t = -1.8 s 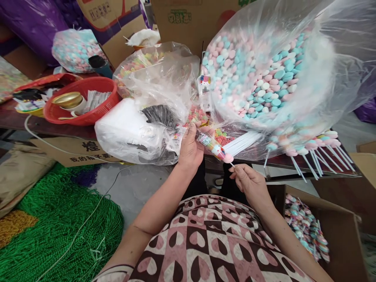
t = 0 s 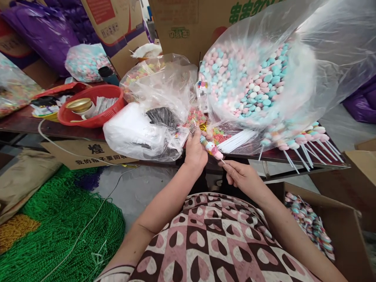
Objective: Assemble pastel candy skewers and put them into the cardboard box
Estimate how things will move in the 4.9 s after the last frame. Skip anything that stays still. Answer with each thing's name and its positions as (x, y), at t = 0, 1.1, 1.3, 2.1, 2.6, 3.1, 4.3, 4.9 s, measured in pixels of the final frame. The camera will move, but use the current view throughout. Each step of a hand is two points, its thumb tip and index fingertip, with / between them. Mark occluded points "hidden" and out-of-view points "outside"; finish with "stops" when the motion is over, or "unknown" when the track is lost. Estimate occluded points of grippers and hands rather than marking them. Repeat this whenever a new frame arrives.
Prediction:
pastel candy skewer: (211, 148) (219, 140) (221, 143) (222, 142) (222, 143) (223, 146) (213, 137) (212, 131)
clear printed candy wrapper: (205, 142) (216, 134) (218, 138) (222, 136) (224, 138) (226, 142) (210, 133) (210, 126)
left hand: (202, 123)/(201, 129) (216, 129)/(222, 132) (219, 133)/(227, 138) (227, 153)/(226, 153) (226, 153)/(224, 155) (222, 154)/(224, 154) (214, 148)/(213, 152) (214, 140)/(214, 137)
right hand: (222, 163)/(218, 161) (223, 155)/(219, 159) (223, 158)/(221, 168) (228, 148)/(223, 148) (227, 151)/(224, 151) (228, 156)/(226, 159) (223, 154)/(218, 151) (222, 152)/(218, 147)

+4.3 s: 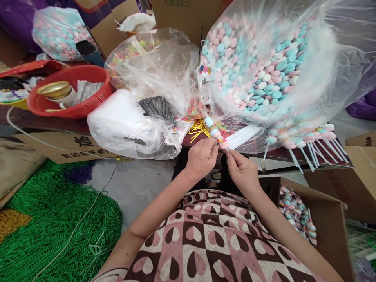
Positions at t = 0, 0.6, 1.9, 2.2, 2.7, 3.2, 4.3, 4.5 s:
pastel candy skewer: (217, 134) (217, 127) (225, 136) (224, 137) (223, 136) (225, 137) (224, 133) (224, 133)
clear printed candy wrapper: (214, 129) (215, 122) (228, 130) (227, 131) (226, 130) (227, 131) (226, 127) (226, 127)
left hand: (218, 147)/(217, 151) (220, 139)/(218, 135) (223, 148)/(223, 153) (223, 148)/(222, 153) (222, 149)/(223, 151) (221, 147)/(220, 142) (224, 143)/(224, 151) (224, 143)/(223, 151)

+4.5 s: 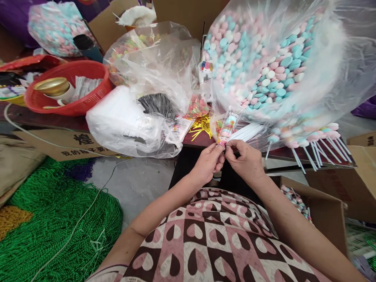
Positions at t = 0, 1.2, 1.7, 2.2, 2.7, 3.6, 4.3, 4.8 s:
pastel candy skewer: (226, 132) (224, 132) (226, 135) (230, 135) (229, 136) (231, 140) (235, 139) (224, 131)
clear printed candy wrapper: (229, 125) (226, 127) (229, 130) (232, 131) (230, 132) (233, 137) (238, 135) (222, 127)
right hand: (228, 146)/(225, 145) (226, 146)/(224, 145) (228, 152)/(225, 152) (230, 154)/(227, 153) (229, 152)/(228, 147) (227, 157)/(224, 159) (217, 159)/(217, 163) (225, 155)/(225, 159)

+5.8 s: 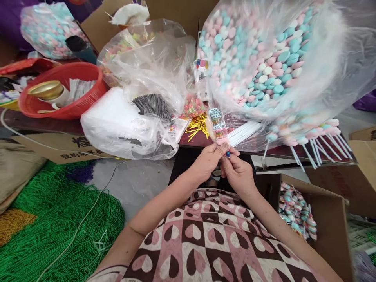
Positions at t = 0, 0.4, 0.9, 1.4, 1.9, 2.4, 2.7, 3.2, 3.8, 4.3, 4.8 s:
pastel candy skewer: (220, 132) (216, 130) (214, 133) (230, 145) (225, 135) (186, 118) (180, 119) (177, 119) (178, 119) (179, 120) (186, 118)
clear printed candy wrapper: (219, 128) (215, 127) (213, 129) (231, 140) (227, 132) (187, 115) (181, 116) (176, 116) (178, 116) (179, 117) (187, 115)
left hand: (232, 143)/(235, 151) (223, 140)/(232, 143) (226, 143)/(229, 142) (233, 158)/(226, 170) (221, 149)/(222, 164) (186, 129)/(189, 140) (183, 128)/(186, 137) (179, 129)/(183, 134) (182, 129)/(185, 134) (182, 130)/(185, 135) (188, 127)/(190, 135)
right hand: (221, 157)/(222, 169) (217, 155)/(219, 168) (217, 155)/(219, 171) (231, 143)/(221, 140) (220, 140)/(218, 135) (197, 126)/(195, 121) (199, 125)/(198, 126) (202, 124)/(201, 121) (209, 115)/(208, 118) (209, 121)/(209, 124) (201, 124)/(202, 126)

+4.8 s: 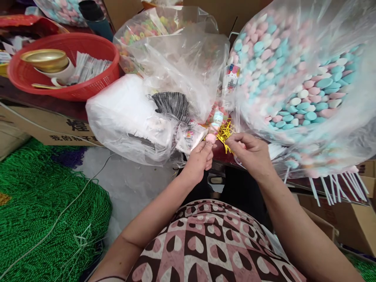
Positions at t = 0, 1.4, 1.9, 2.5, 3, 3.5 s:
pastel candy skewer: (214, 128) (236, 135) (237, 134) (249, 135) (252, 138) (249, 140)
clear printed candy wrapper: (215, 125) (238, 132) (239, 130) (252, 131) (255, 134) (253, 137)
gold twist tie: (225, 144) (228, 152) (234, 154) (237, 159) (243, 162) (238, 158)
left hand: (214, 140)/(214, 147) (226, 149)/(228, 160) (227, 146)/(229, 158) (234, 152)/(234, 166) (243, 150)/(238, 163) (241, 150)/(233, 163)
right hand: (230, 139)/(228, 141) (229, 148)/(223, 148) (248, 170)/(241, 173) (263, 156)/(261, 144) (242, 156)/(238, 156) (238, 160)/(235, 157)

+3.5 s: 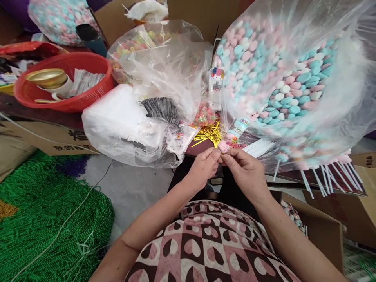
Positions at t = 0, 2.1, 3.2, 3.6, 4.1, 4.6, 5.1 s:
clear printed candy wrapper: hidden (194, 131) (187, 137) (236, 154) (246, 162) (257, 170) (263, 177)
left hand: (222, 146)/(219, 160) (195, 133)/(192, 130) (181, 129)/(182, 133) (229, 159)/(230, 158) (238, 160)/(232, 164) (243, 165)/(240, 167) (252, 164)/(240, 175)

